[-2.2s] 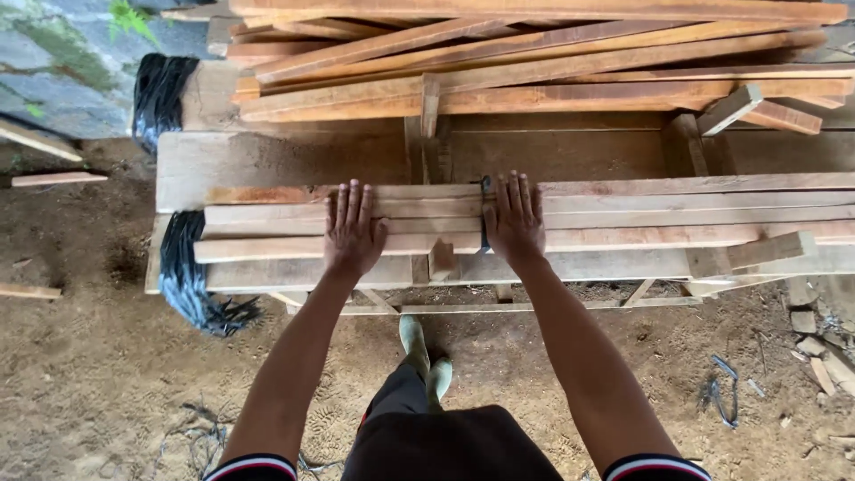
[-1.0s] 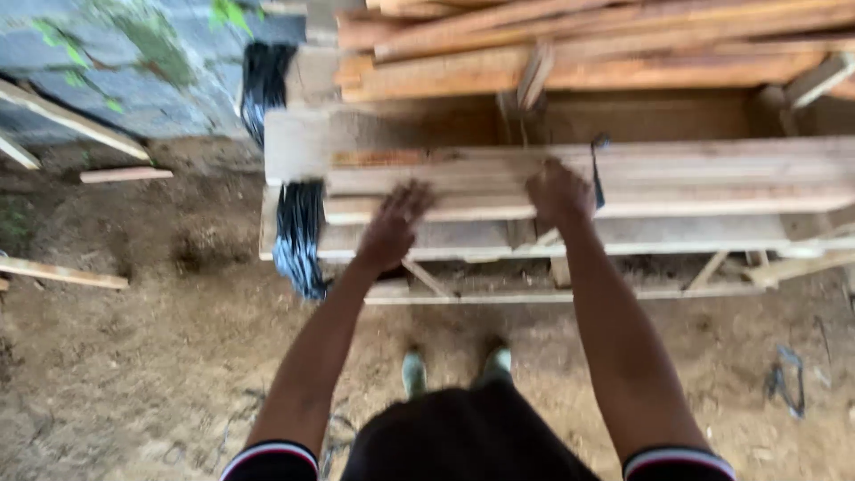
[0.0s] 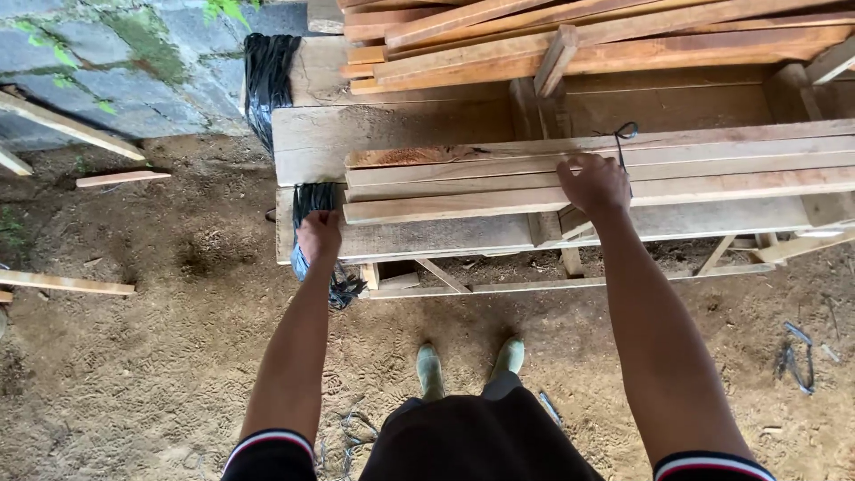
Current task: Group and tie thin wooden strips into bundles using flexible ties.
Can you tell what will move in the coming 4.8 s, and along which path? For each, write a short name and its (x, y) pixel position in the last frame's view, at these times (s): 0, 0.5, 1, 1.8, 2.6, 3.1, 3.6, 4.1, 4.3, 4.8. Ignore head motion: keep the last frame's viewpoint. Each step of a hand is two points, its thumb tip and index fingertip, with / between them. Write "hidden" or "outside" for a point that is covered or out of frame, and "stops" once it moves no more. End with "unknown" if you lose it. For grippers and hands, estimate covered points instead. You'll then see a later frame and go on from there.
black plastic tie strip: (325, 218) (339, 226) (433, 172) (709, 177) (695, 97) (795, 80) (854, 60) (786, 99) (780, 97) (778, 104)
left hand: (336, 215)/(332, 220) (327, 179)/(333, 184) (420, 136)/(436, 136) (657, 153)/(654, 144) (639, 58)/(640, 54) (779, 49)/(778, 45) (805, 57)/(799, 50) (794, 180)/(771, 124) (799, 195)/(794, 122) (761, 192)/(780, 123)
right hand: (560, 164)/(568, 165) (557, 163)/(566, 166) (560, 171)/(565, 169) (824, 210)/(811, 221) outside (813, 93)/(791, 49) outside/(850, 69) (785, 97)/(779, 103) (779, 95)/(777, 101) (780, 104)/(776, 110)

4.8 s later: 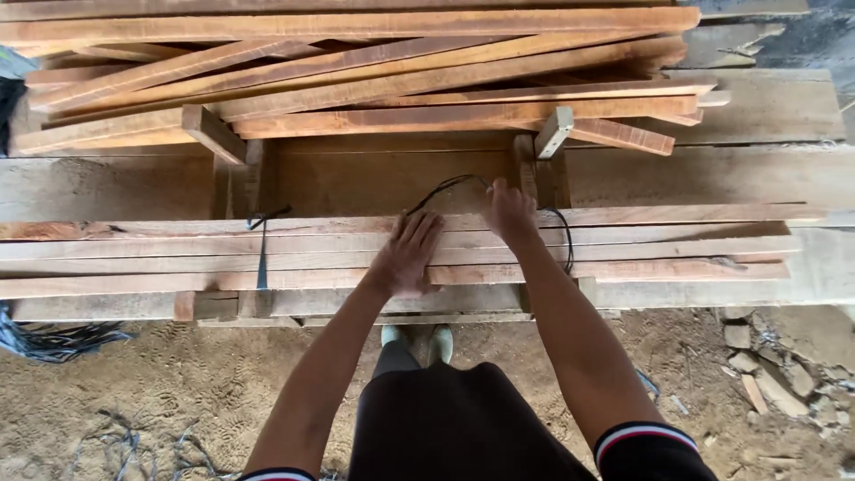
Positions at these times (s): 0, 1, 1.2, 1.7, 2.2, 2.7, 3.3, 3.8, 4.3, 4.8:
black plastic tie strip: (494, 191) (492, 192) (493, 198) (494, 207) (489, 200) (488, 201) (502, 214) (535, 248) (557, 253) (544, 216)
left hand: (435, 290)/(443, 223) (441, 281)/(448, 235) (444, 274)/(447, 236) (446, 271)/(448, 261) (457, 300)/(459, 284) (487, 280)/(481, 278) (496, 291)/(499, 288) (504, 306)/(505, 301) (503, 310)/(516, 293) (514, 304)/(521, 297)
right hand: (491, 193)/(498, 195) (489, 196)/(483, 189) (493, 201)/(490, 199) (496, 198)/(492, 209) (488, 205)/(487, 208) (486, 205)/(491, 214) (490, 200)/(489, 199) (517, 219)/(512, 225) (576, 240)/(560, 235) (540, 235)/(543, 248)

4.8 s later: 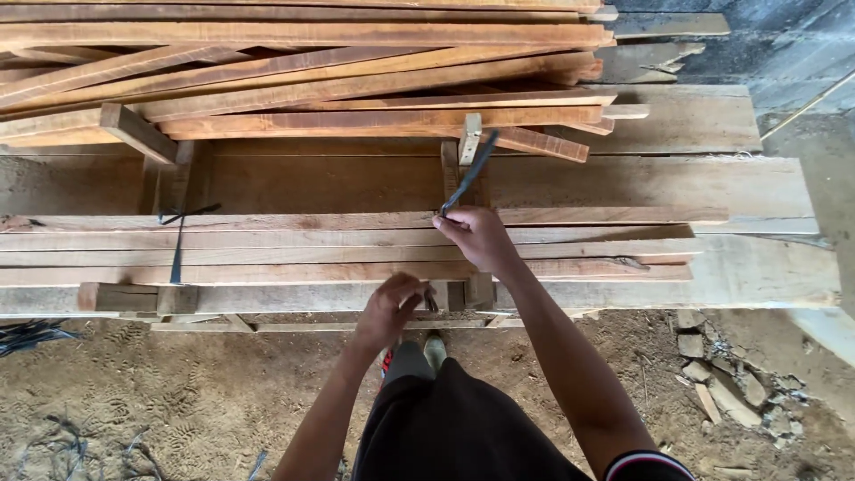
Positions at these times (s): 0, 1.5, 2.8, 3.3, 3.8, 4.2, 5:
black plastic tie strip: (449, 208) (423, 212) (428, 206) (424, 208) (426, 217) (431, 224) (434, 219)
left hand: (424, 296)/(432, 289) (428, 200)/(425, 203) (429, 186)/(425, 187) (430, 186)/(428, 187) (427, 203)/(430, 222) (429, 204)/(438, 220) (429, 198)/(439, 200)
right hand: (437, 225)/(443, 238) (432, 187)/(431, 187) (432, 196)/(430, 200) (436, 188)/(431, 186) (439, 182)/(436, 194) (450, 213)/(452, 216) (444, 211)/(443, 209)

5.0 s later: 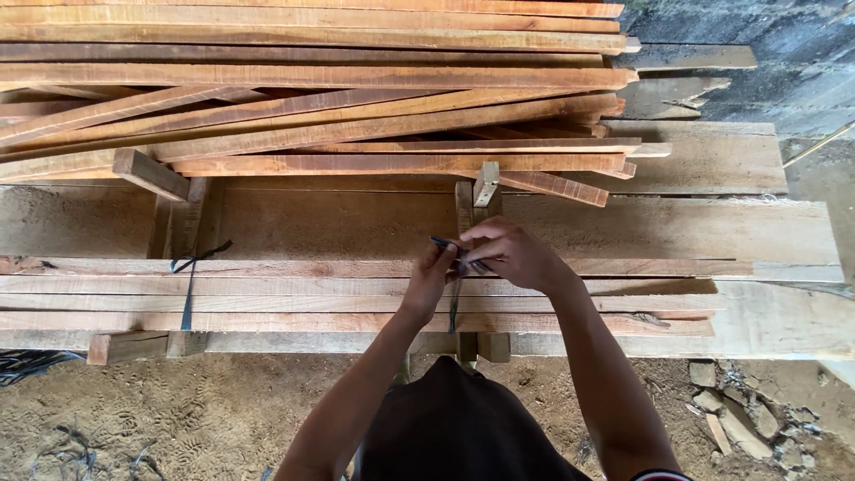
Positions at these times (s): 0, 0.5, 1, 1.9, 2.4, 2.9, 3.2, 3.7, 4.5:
left hand: (452, 247)/(462, 248) (472, 256)/(471, 245) (457, 247)/(462, 247) (424, 266)/(410, 267) (423, 237)/(427, 245) (444, 250)/(430, 229) (432, 242)/(435, 240) (438, 249)/(440, 244) (451, 250)/(449, 256)
right hand: (469, 265)/(467, 262) (463, 233)/(467, 243) (463, 249)/(463, 241) (482, 235)/(481, 238) (466, 246)/(463, 236) (460, 247)/(467, 244) (450, 233)/(459, 235) (457, 224)/(466, 225) (459, 207)/(449, 219)

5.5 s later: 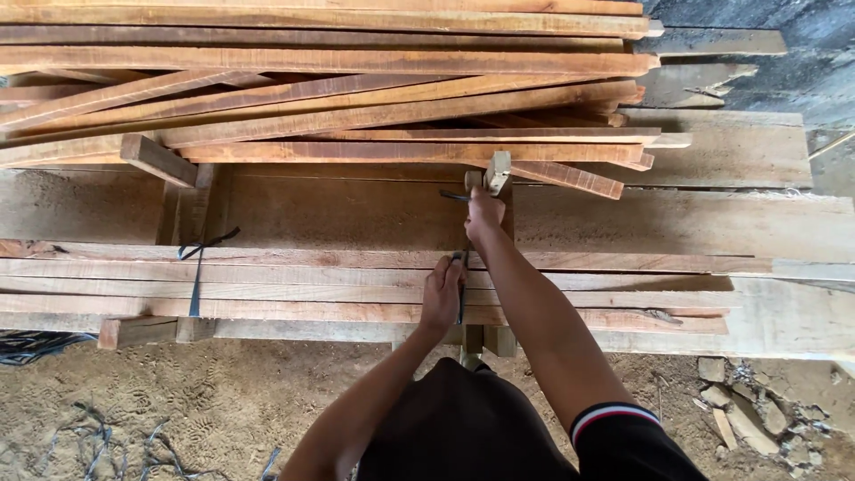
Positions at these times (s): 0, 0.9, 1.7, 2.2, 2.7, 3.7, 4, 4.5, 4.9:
black plastic tie strip: (465, 259) (462, 266) (467, 280) (459, 280) (456, 276) (460, 279) stops
left hand: (456, 261)/(461, 281) (450, 254)/(461, 277) (450, 274)/(454, 294) (449, 276)/(460, 280) (447, 258)/(455, 280) (457, 268)/(464, 281) (450, 276)/(458, 276) (455, 290)/(460, 286) (453, 277)/(457, 288)
right hand: (474, 192)/(475, 205) (432, 216)/(441, 228) (466, 197)/(469, 219) (420, 228)/(427, 231) (427, 212)/(436, 227) (419, 219)/(429, 226) (428, 211)/(439, 226) (415, 232)/(429, 234) (421, 221)/(429, 234)

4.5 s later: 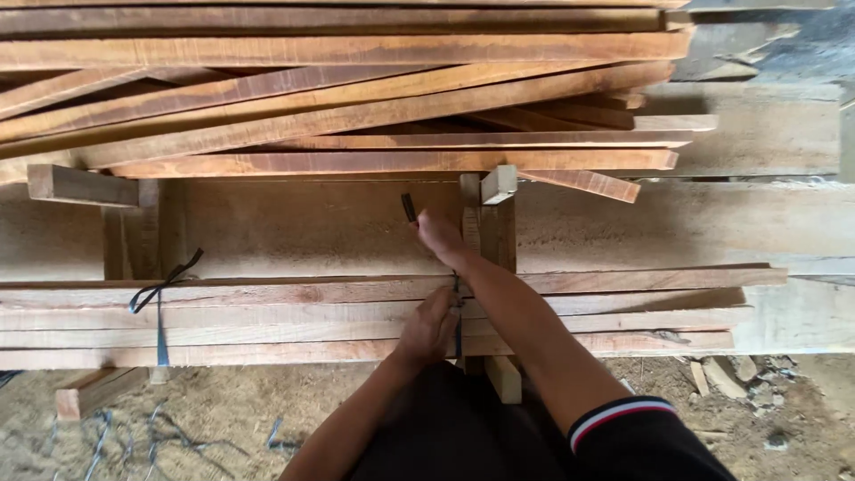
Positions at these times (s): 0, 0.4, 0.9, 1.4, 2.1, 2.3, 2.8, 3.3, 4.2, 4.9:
left hand: (455, 308)/(460, 303) (451, 293)/(456, 304) (454, 301)/(456, 320) (459, 290)/(467, 303) (450, 288)/(459, 311) (453, 288)/(463, 297) (451, 285)/(458, 291) (445, 239)/(444, 253) (451, 253)/(452, 259) (451, 260)/(453, 277)
right hand: (407, 227)/(422, 227) (413, 217)/(422, 232) (418, 218)/(433, 237) (422, 215)/(433, 222) (420, 219)/(435, 234) (422, 222)/(431, 234) (418, 201)/(427, 217) (509, 260)/(507, 274) (481, 306)/(454, 279) (477, 327)/(455, 284)

